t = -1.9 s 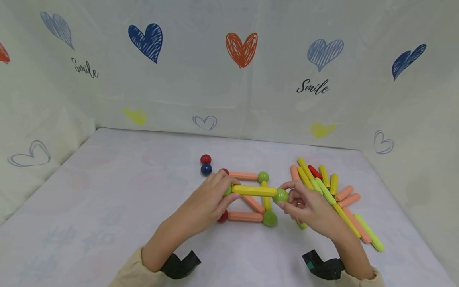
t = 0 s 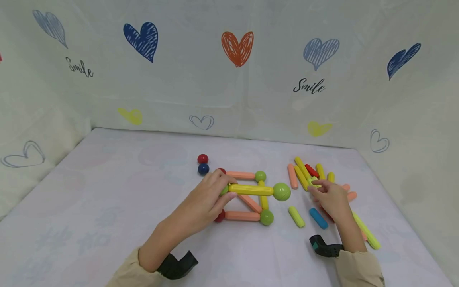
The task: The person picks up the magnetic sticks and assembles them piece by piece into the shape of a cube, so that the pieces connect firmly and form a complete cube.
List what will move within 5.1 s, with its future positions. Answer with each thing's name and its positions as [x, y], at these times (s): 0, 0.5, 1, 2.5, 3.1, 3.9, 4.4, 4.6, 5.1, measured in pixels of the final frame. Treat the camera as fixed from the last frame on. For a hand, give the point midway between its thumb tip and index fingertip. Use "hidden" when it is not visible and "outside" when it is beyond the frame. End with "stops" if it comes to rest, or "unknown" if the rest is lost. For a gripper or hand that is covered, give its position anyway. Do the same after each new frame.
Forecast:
magnetic stick-and-ball frame: [244, 196] [243, 196] [243, 196] [243, 196] [243, 196] [243, 197] [243, 195] [243, 191] [243, 186]
green magnetic ball: [282, 191] [281, 191] [281, 192] [280, 192] [280, 191] [281, 192] [279, 185] [280, 183] [279, 178]
long yellow magnetic stick: [303, 179] [302, 178] [302, 177] [286, 200] [273, 207] [273, 205] [272, 201] [273, 198] [272, 192]
left hand: [235, 194] [235, 194] [234, 194] [233, 194] [233, 193] [235, 193] [224, 190] [226, 184] [223, 175]
right hand: [310, 186] [306, 191] [306, 192] [296, 195] [281, 205] [266, 214] [262, 215] [263, 210] [264, 205]

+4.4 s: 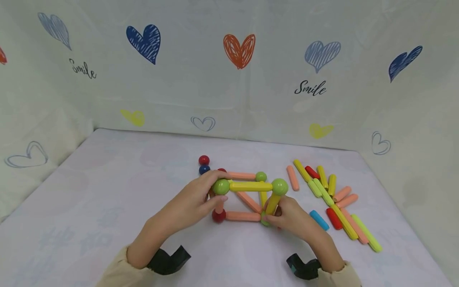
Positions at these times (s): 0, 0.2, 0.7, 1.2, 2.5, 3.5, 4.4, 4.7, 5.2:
magnetic stick-and-ball frame: [244, 196] [244, 192] [244, 188] stops
green magnetic ball: [280, 187] [281, 185] [280, 180] stops
long yellow magnetic stick: [273, 203] [273, 200] [272, 194] [273, 194] [274, 191] [273, 189] [273, 194] stops
short blue magnetic stick: [319, 220] [319, 220] [319, 220] [319, 220] [263, 206] [236, 189] stops
left hand: [226, 192] [227, 185] [225, 177] [225, 176] [224, 176] [223, 176] [225, 176] [226, 177] [226, 179]
right hand: [262, 216] [264, 211] [265, 207] [305, 207] [262, 212] [238, 195] [301, 173] [302, 181] [297, 188]

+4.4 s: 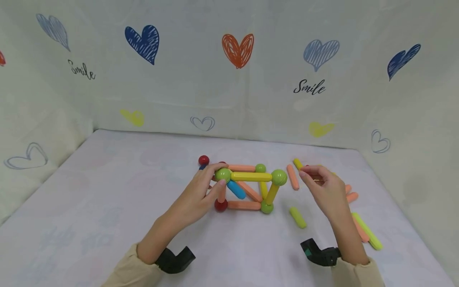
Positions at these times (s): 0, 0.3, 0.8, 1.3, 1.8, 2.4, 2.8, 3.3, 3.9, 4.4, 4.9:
long pink magnetic stick: [293, 177] [293, 177] [293, 177] [293, 176] [293, 177] [300, 157] [269, 205] [262, 204] [255, 206] [251, 200] [252, 200]
right hand: [300, 172] [302, 180] [297, 187] [297, 188] [299, 189] [309, 174] [283, 213] [274, 212] [255, 212] [251, 206] [267, 204]

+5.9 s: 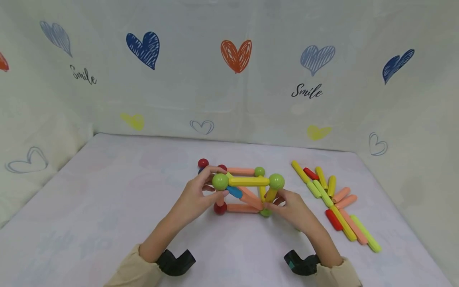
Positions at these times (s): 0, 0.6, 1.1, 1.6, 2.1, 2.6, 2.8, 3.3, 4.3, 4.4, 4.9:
magnetic stick-and-ball frame: [244, 191] [244, 190] [244, 190] [245, 191] [246, 183] [244, 180] [243, 181] [243, 181] [238, 186] stops
green magnetic ball: [277, 182] [276, 182] [277, 186] [277, 186] [259, 188] [251, 186] [251, 185] [249, 187] [226, 178] stops
long yellow magnetic stick: [271, 195] [270, 198] [271, 201] [271, 202] [254, 206] [246, 203] [246, 202] [245, 200] [225, 193] stops
short blue magnetic stick: [235, 192] [234, 191] [234, 190] [233, 188] [230, 171] [227, 167] [226, 167] [227, 167] hidden hidden hidden
long pink magnetic stick: [252, 202] [251, 201] [251, 200] [251, 203] [240, 193] [235, 191] [233, 188] [234, 186] hidden hidden hidden
left hand: [224, 184] [224, 185] [220, 199] [219, 205] [219, 193] [233, 206] [243, 205] [243, 206] [223, 199] stops
right hand: [264, 203] [258, 208] [259, 208] [261, 213] [250, 221] [252, 208] [268, 199] [272, 200] [261, 212] stops

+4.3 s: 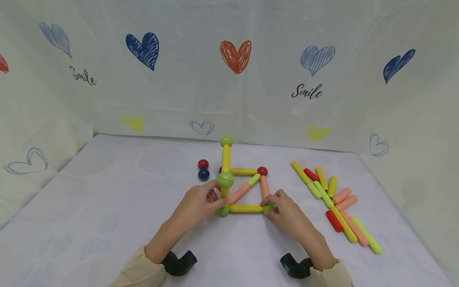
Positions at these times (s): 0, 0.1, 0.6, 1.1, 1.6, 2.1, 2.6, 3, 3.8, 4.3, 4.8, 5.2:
long lime magnetic stick: [324, 195] [324, 195] [324, 195] [324, 195] [324, 195] [323, 192] [323, 187] [306, 175] [257, 182] [247, 185] stops
left hand: [223, 200] [222, 200] [221, 200] [219, 194] [224, 180] [224, 183] [224, 182] [224, 182] [223, 182] [223, 182] [212, 175] [200, 174]
right hand: [261, 213] [261, 213] [261, 213] [288, 195] [326, 197] [329, 203] [330, 200] [317, 185] [269, 188] [261, 189] [264, 186] [265, 185]

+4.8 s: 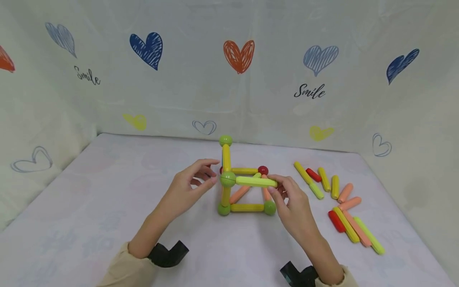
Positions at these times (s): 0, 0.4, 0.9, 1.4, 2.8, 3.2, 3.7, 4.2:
dark blue magnetic ball: [206, 173] [206, 173] [206, 176] [204, 185] [253, 217] [251, 220] stops
left hand: [215, 174] [202, 173] [204, 176] [203, 186] [255, 221] [254, 223] [252, 213] [233, 178]

